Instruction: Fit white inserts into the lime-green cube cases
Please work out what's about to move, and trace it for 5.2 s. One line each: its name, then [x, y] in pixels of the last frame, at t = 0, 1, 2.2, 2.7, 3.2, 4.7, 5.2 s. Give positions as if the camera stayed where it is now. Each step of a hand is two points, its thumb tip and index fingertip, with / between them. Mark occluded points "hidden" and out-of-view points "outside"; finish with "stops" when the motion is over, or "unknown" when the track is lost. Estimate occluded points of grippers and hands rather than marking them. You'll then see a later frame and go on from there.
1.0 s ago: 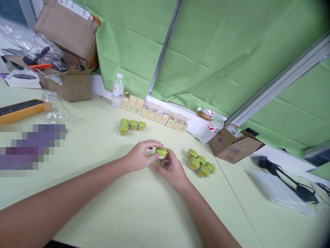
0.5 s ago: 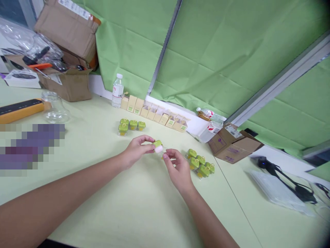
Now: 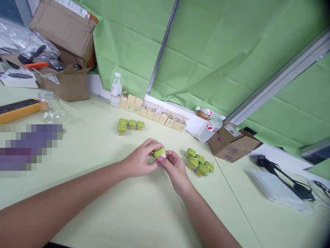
lime-green cube case cap: [159, 152] [154, 153] [150, 145] [152, 148] [146, 141] [162, 151] [160, 155]
left hand: [157, 162]/[166, 150] [150, 160]/[162, 150] [158, 152]/[154, 142] [161, 157]/[155, 145] [155, 145]/[149, 138] [158, 152]/[159, 146] [161, 157]/[163, 156]
right hand: [160, 157]/[164, 155] [158, 161]/[165, 159] [157, 162]/[161, 157] [157, 162]/[161, 157] [159, 165]/[155, 156] [167, 153]/[168, 151] [165, 156]/[165, 157]

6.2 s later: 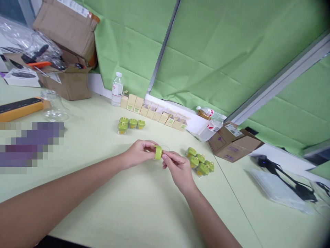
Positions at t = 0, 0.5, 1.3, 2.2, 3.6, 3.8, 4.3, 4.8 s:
lime-green cube case cap: [158, 153] [160, 157] [153, 167] [150, 171] [150, 171] [151, 165] [155, 162] [155, 163]
small yellow hanging loop: hidden hidden [153, 141] [158, 156] [167, 154] [164, 155] hidden hidden
left hand: [161, 156]/[161, 154] [158, 161]/[159, 159] [155, 143]/[149, 144] [158, 159]/[157, 158] [148, 182]/[156, 169] [149, 173]/[157, 163] [154, 169]/[162, 160] [157, 171]/[163, 161]
right hand: [163, 157]/[161, 153] [157, 163]/[159, 149] [151, 175]/[156, 170] [158, 164]/[158, 158] [167, 156]/[167, 154] [165, 159]/[164, 156] [160, 166]/[155, 168] [161, 164]/[158, 169]

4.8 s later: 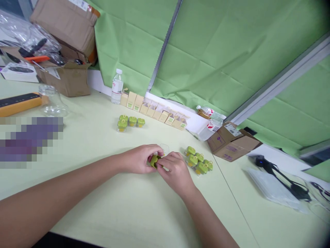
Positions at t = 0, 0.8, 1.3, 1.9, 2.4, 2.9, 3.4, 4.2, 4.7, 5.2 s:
lime-green cube case cap: [155, 161] [157, 159] [160, 155] [162, 157] [162, 159] [162, 158] [163, 156] [165, 159] [163, 158] [159, 149]
left hand: [156, 169]/[162, 159] [157, 168]/[163, 157] [161, 163]/[164, 150] [161, 166]/[166, 153] [162, 166]/[166, 154] [161, 165]/[166, 154] [161, 163]/[167, 154] [158, 161]/[168, 157] [159, 161]/[168, 154] [159, 154]/[162, 143]
right hand: [161, 162]/[157, 167] [160, 163]/[157, 163] [164, 154]/[163, 153] [161, 156]/[161, 156] [161, 158]/[162, 157] [160, 158]/[162, 157] [161, 157]/[163, 155] [165, 156]/[164, 154] [165, 157]/[162, 153] [167, 152]/[164, 148]

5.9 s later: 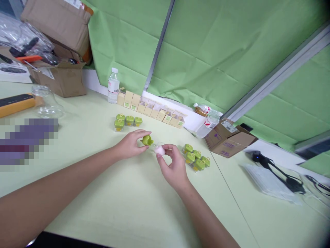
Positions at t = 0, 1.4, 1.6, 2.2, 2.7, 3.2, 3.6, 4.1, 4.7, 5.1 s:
lime-green cube case cap: [147, 141] [154, 147] [154, 147] [153, 148] [153, 149] [154, 148] [154, 150] [151, 149] [151, 164] [168, 147]
small yellow hanging loop: hidden [148, 145] [148, 146] [148, 148] [148, 148] [149, 147] [150, 150] [151, 154] [154, 160] [174, 145]
left hand: [148, 146]/[153, 134] [156, 150]/[158, 142] [156, 151]/[159, 143] [155, 153]/[158, 144] [155, 155]/[159, 145] [156, 153]/[159, 144] [153, 150]/[161, 145] [152, 145]/[160, 145] [153, 172]/[164, 150] [156, 157]/[158, 140]
right hand: [159, 155]/[162, 148] [158, 152]/[161, 147] [159, 152]/[160, 147] [157, 155]/[158, 149] [156, 155]/[159, 151] [158, 153]/[162, 149] [164, 150]/[166, 147] [159, 156]/[162, 146] [153, 160]/[152, 160] [174, 145]/[172, 145]

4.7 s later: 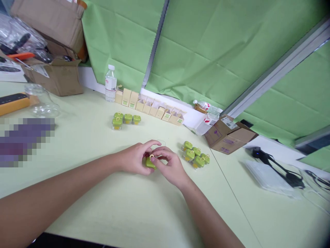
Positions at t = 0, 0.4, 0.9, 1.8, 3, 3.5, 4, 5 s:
lime-green cube case cap: [150, 162] [167, 145] [162, 141] [177, 147] [182, 147] stops
clear cube case base: [159, 145] [159, 145] [159, 145] [176, 152] [180, 152] stops
small yellow hanging loop: [152, 158] [173, 142] [166, 139] hidden hidden hidden hidden hidden
lime-green cube case cap: [118, 121] [118, 121] [118, 121] [118, 121] [118, 121] [118, 121] [118, 121] [144, 149]
clear cube case base: [117, 127] [117, 127] [117, 127] [117, 127] [117, 127] [117, 127] [117, 127] [143, 155]
left hand: [152, 170]/[162, 148] [155, 155]/[157, 138] [152, 153]/[157, 140] [150, 153]/[155, 143] unknown
right hand: [152, 158]/[151, 158] [173, 142]/[171, 142] [167, 140]/[165, 139] [184, 146]/[183, 146] [214, 139]/[212, 136] [196, 141]/[197, 142] [205, 138]/[203, 140] [154, 154]/[153, 148]

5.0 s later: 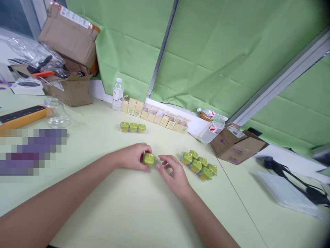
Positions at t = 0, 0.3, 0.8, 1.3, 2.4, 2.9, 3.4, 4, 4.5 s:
lime-green cube case cap: [149, 159] [157, 164] [169, 158] [165, 160] hidden [164, 164] [163, 167] [158, 153] [156, 151]
white insert: hidden hidden [167, 162] [160, 164] [161, 168] [164, 170] [164, 175] [167, 161] [166, 160]
clear cube case base: [148, 165] [152, 166] [141, 144] [140, 145] [140, 145] [140, 145] [140, 145] hidden hidden
left hand: [148, 170]/[150, 158] [153, 175]/[153, 164] [141, 149]/[137, 145] [153, 167]/[173, 159] [156, 167]/[174, 164] [156, 173]/[174, 163] [155, 174]/[172, 167] [158, 160]/[159, 150] [159, 159]/[159, 146]
right hand: [159, 165]/[158, 158] [162, 161]/[159, 163] [173, 153]/[170, 156] [162, 163]/[161, 154] [161, 165]/[158, 156] [163, 167]/[159, 160] [162, 174]/[157, 166] [163, 163]/[164, 157] [164, 165]/[165, 154]

